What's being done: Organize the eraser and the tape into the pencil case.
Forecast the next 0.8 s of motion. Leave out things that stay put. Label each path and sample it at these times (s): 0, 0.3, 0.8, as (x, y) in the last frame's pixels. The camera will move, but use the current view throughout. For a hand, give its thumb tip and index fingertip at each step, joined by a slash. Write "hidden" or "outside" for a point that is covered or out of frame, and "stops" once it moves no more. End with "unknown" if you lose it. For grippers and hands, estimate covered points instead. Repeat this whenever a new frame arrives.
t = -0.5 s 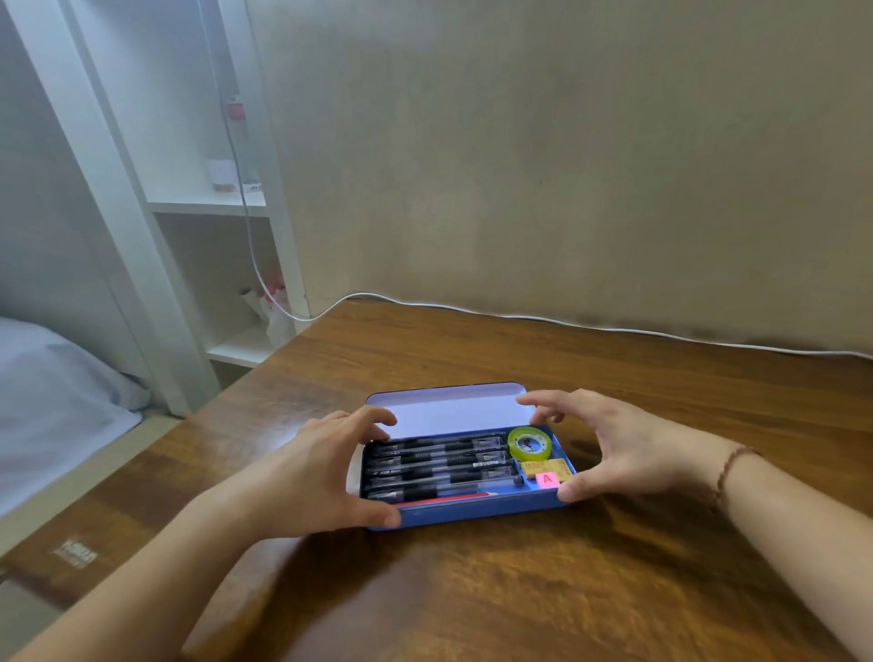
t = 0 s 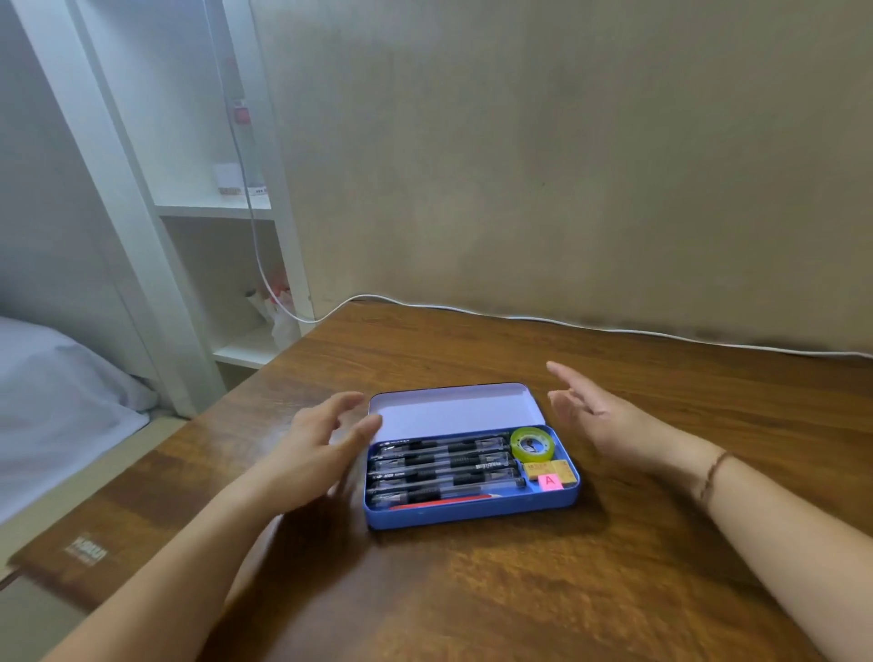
left hand: (380, 421)/(371, 395) (327, 381)/(353, 381) (402, 510)/(395, 492)
right hand: (545, 393)/(539, 357) (569, 354)/(552, 353) (559, 497)/(551, 487)

